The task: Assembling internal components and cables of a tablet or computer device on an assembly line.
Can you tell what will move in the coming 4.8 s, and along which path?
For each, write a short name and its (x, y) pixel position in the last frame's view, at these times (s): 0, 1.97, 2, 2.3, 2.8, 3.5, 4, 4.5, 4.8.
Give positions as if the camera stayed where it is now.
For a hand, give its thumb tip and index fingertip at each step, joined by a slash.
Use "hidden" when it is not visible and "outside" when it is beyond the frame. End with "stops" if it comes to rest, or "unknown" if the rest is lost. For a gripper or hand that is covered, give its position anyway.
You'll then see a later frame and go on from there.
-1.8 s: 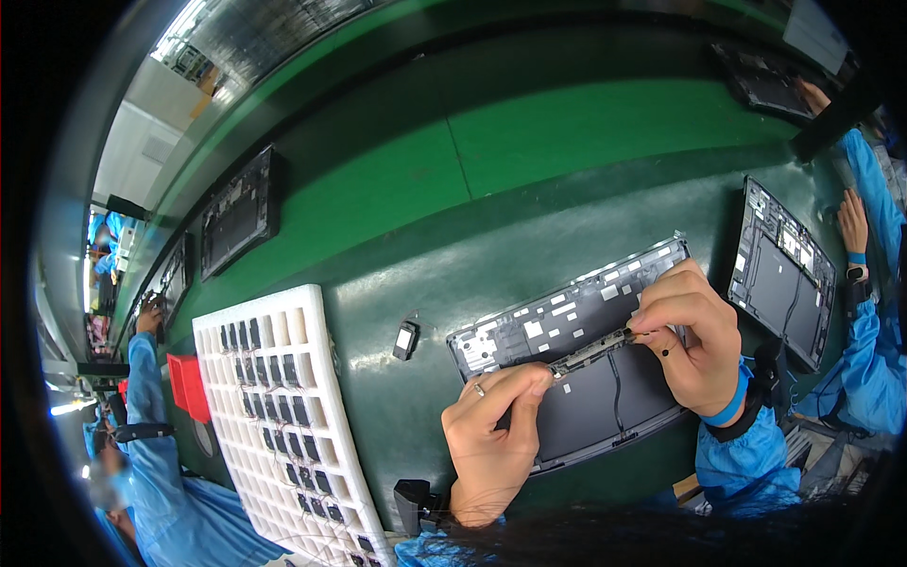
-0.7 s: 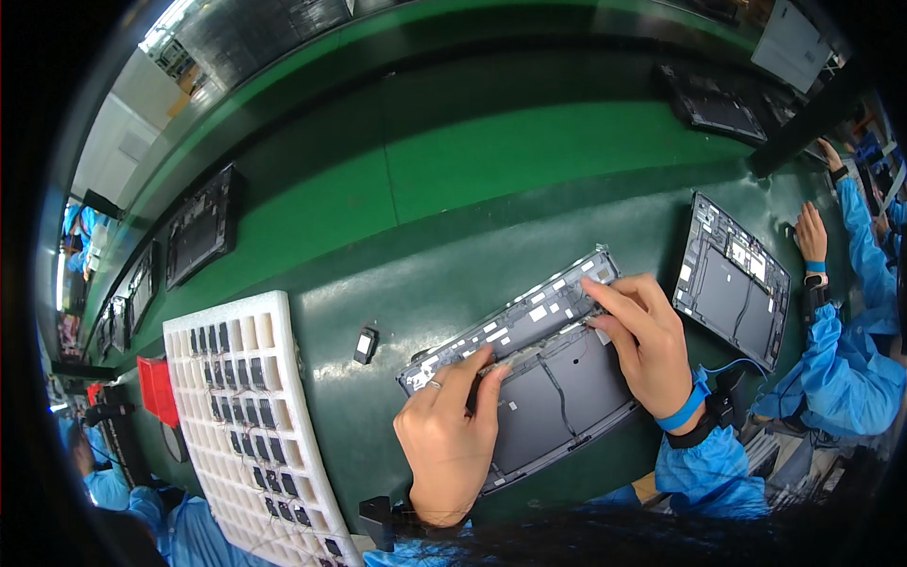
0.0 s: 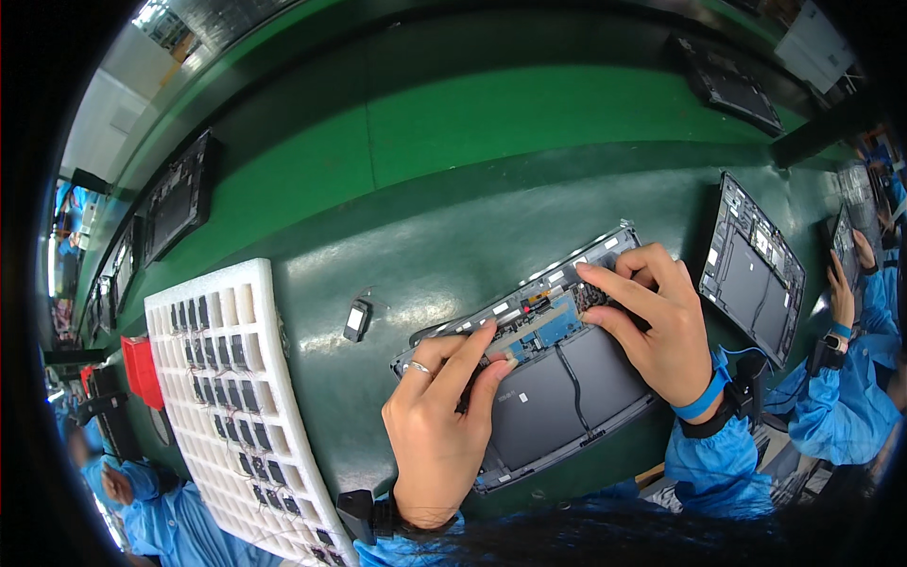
gray tablet chassis: (536, 369) (536, 369) (536, 369) (538, 358) (532, 376) (408, 125) (330, 91) stops
gray tablet chassis: (727, 85) (727, 85) (727, 85) (727, 85) (727, 85) (727, 85) (664, 82) (688, 73) (720, 99)
circuit board: (540, 325) (540, 354) (544, 347) (541, 324) (514, 386) (377, 75) (318, 50) stops
circuit board: hidden hidden hidden hidden hidden hidden (666, 55) (689, 47) (729, 47)
small black speaker module: (357, 319) (357, 319) (357, 319) (357, 319) (357, 319) (357, 319) (357, 319) (340, 320) (331, 321)
left hand: (499, 366)/(485, 322) (543, 407)/(535, 353) (544, 408)/(536, 354) (531, 409)/(534, 356) (526, 392)/(528, 332) (330, 301)/(307, 275) (315, 305)/(312, 292) (345, 302)/(335, 287) (341, 306)/(335, 303)
right hand: (592, 319)/(585, 269) (610, 347)/(630, 323) (611, 336)/(630, 312) (559, 386)/(580, 370) (567, 399)/(569, 328) (480, 171)/(462, 134) (695, 83)/(740, 97) (745, 85)/(742, 92) (816, 162)/(802, 140)

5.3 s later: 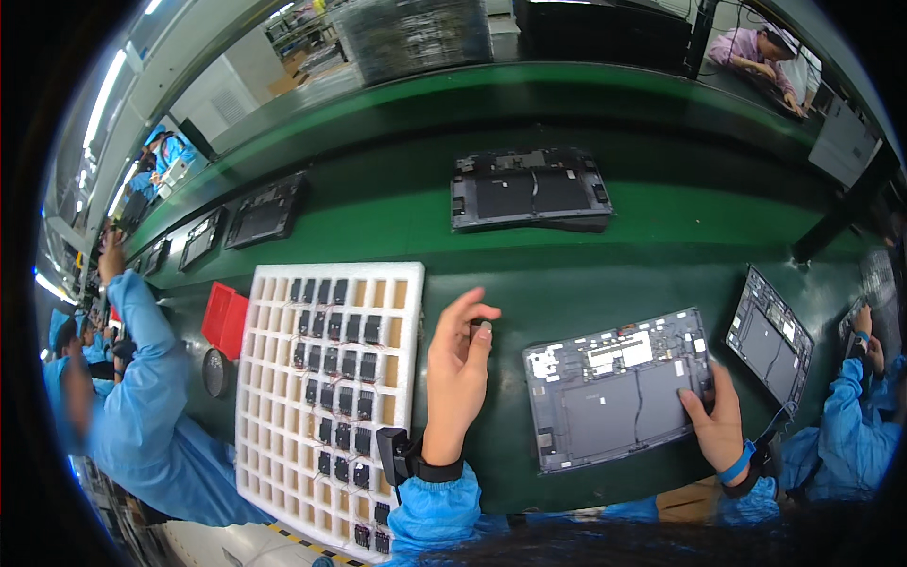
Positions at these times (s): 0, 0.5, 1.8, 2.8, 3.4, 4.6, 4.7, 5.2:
circuit board: (618, 352) (609, 344) (618, 356) (624, 357) (638, 352) stops
left hand: (486, 327)/(482, 294) (592, 377)/(598, 375) (561, 350)/(556, 351) (572, 357)/(568, 355) (588, 359)/(587, 358) (600, 366)/(596, 360) (601, 367)/(600, 352) (599, 368)/(600, 360)
right hand: (684, 402)/(703, 364) (619, 370)/(609, 351) (628, 339)/(625, 323) (632, 339)/(630, 331) (641, 353)/(638, 333) (643, 361)/(640, 336) (645, 353)/(644, 330) (644, 353)/(648, 331)

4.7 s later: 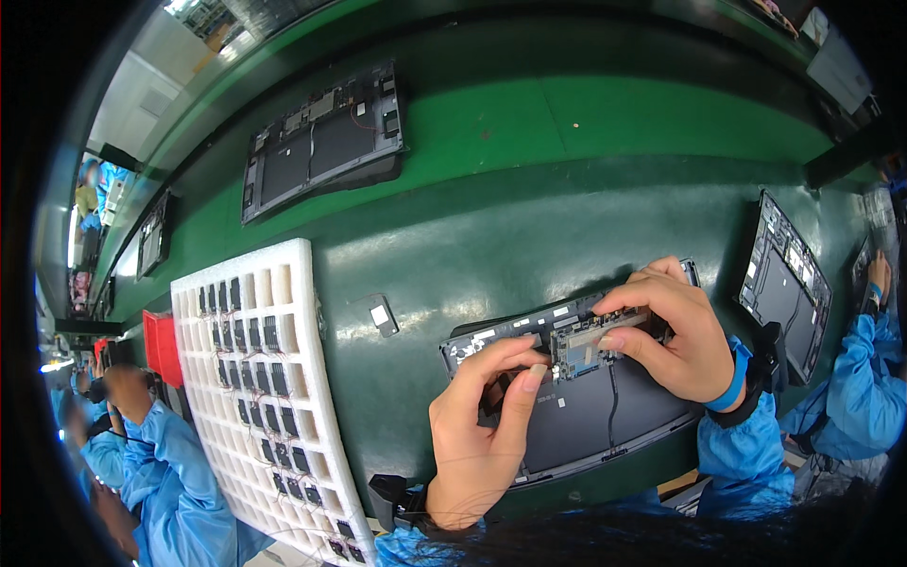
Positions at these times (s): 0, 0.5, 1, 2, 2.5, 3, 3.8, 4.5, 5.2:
circuit board: (597, 344) (595, 344) (601, 338) (609, 341) (595, 330) (606, 325) (593, 328) (593, 340) (598, 355)
left hand: (535, 373)/(530, 352) (534, 370)/(536, 358) (534, 363)/(536, 354) (541, 370)/(534, 344) (547, 371)/(533, 327) (545, 395)/(577, 351) (589, 399)/(598, 353) (557, 420)/(582, 373) (576, 417)/(589, 368)
right hand: (605, 346)/(602, 311) (603, 347)/(608, 316) (602, 342)/(608, 309) (657, 322)/(651, 273) (644, 330)/(639, 288) (645, 322)/(641, 295) (625, 367)/(616, 333) (658, 383)/(676, 346) (669, 382)/(665, 349)

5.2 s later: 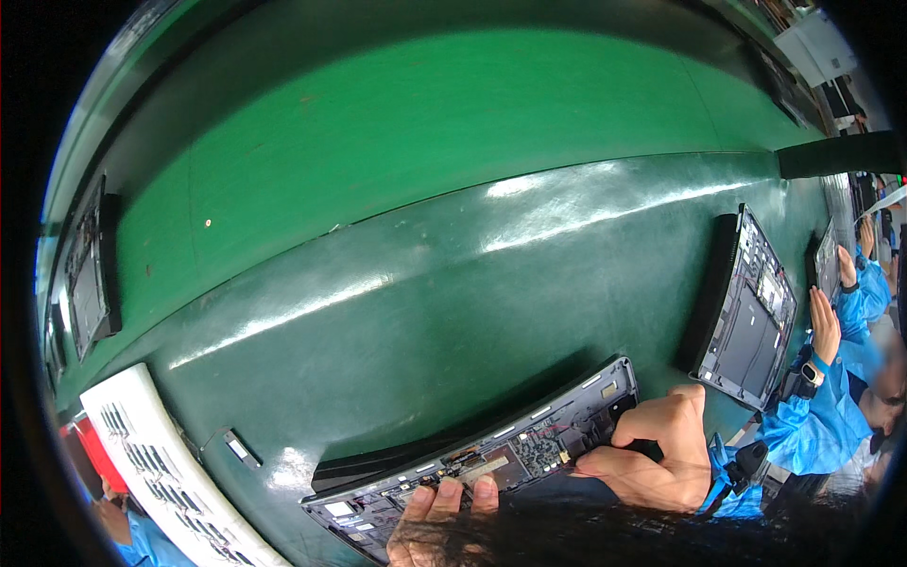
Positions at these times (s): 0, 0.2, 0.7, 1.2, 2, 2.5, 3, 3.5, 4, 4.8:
gray tablet chassis: (482, 468) (482, 468) (477, 460) (264, 86) hidden hidden hidden hidden hidden hidden
gray tablet chassis: (747, 308) (747, 308) (747, 308) (688, 269) (506, 410) stops
circuit board: (499, 461) (494, 466) (490, 480) (224, 42) hidden hidden hidden hidden hidden hidden
circuit board: (768, 289) (768, 289) (768, 289) (709, 247) (492, 419) (492, 419) (492, 419) (492, 419) (492, 419) (511, 428)
left hand: (484, 525)/(490, 477) (489, 529)/(486, 481) (532, 503)/(511, 455) (333, 173)/(310, 65) (239, 422)/(183, 411) (321, 510)/(295, 465) (469, 557)/(427, 502) (454, 557)/(449, 533) (451, 554)/outside (405, 518)/(397, 514)
right hand: (595, 481)/(587, 456) (578, 490)/(587, 468) (649, 461)/(728, 377) (728, 304)/(760, 276) (724, 378)/(790, 241) (510, 544)/(490, 514) (465, 565)/(462, 551) (498, 550)/(466, 534) outside/(478, 559) (542, 449)/(555, 395)

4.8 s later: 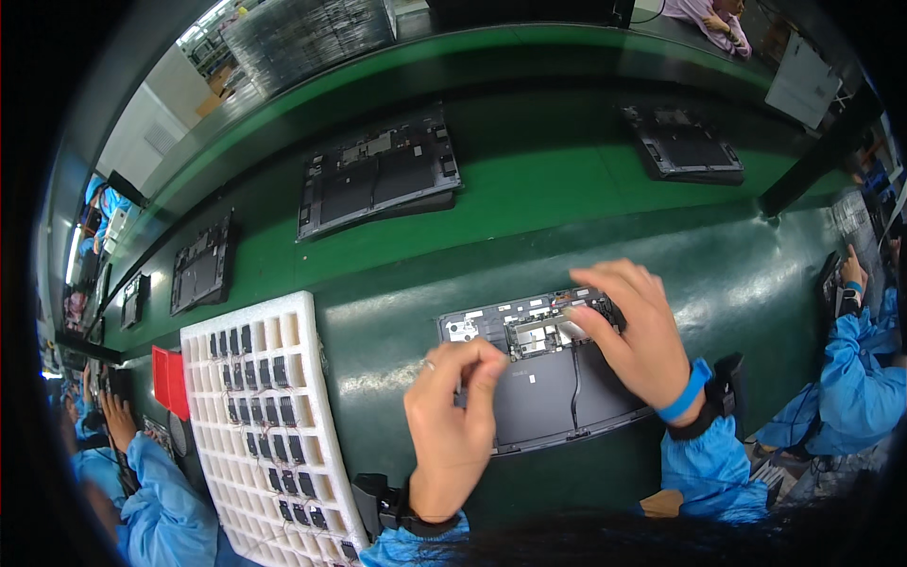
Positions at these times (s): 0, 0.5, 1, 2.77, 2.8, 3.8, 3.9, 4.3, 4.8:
circuit board: (556, 330) (558, 330) (582, 360) (589, 352) (590, 352) (593, 311) (593, 311) (585, 318) (593, 351)
left hand: (498, 357)/(493, 359) (490, 360)/(488, 358) (505, 372)/(510, 371) (522, 385)/(536, 365) (524, 385)/(536, 365) (579, 401)/(574, 391) (575, 403)/(567, 389) (530, 366)/(530, 362) (524, 367)/(522, 367)
right hand: (567, 319)/(571, 293) (588, 314)/(592, 301) (611, 339)/(605, 323) (613, 338)/(611, 322) (614, 338)/(611, 322) (596, 408)/(594, 396) (595, 404)/(594, 393) (607, 340)/(627, 294) (611, 340)/(613, 322)

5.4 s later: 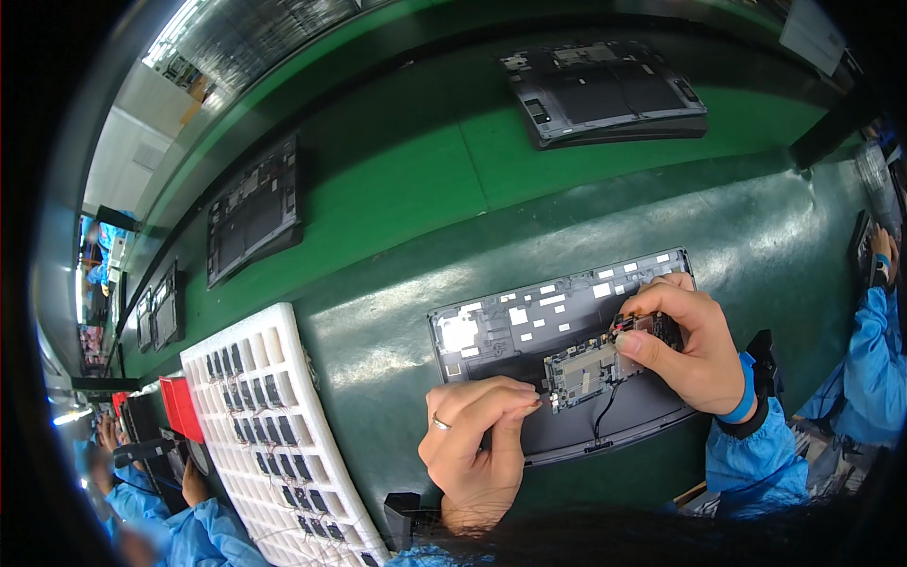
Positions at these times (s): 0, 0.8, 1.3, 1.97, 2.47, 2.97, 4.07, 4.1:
circuit board: (594, 369) (592, 366) (586, 363) (585, 362) (603, 315) (572, 305) (580, 324) (580, 328)
left hand: (517, 391)/(517, 392) (519, 391)/(520, 390) (527, 395)/(524, 388) (532, 380)/(527, 378) (546, 360)/(545, 338) (516, 339)/(500, 308) (533, 372)/(554, 324) (536, 377)/(560, 327)
right hand: (617, 348)/(621, 325) (617, 346)/(622, 324) (619, 350)/(620, 330) (627, 346)/(622, 328) (638, 316)/(658, 236) (628, 310)/(625, 240) (632, 344)/(624, 303) (634, 346)/(627, 306)

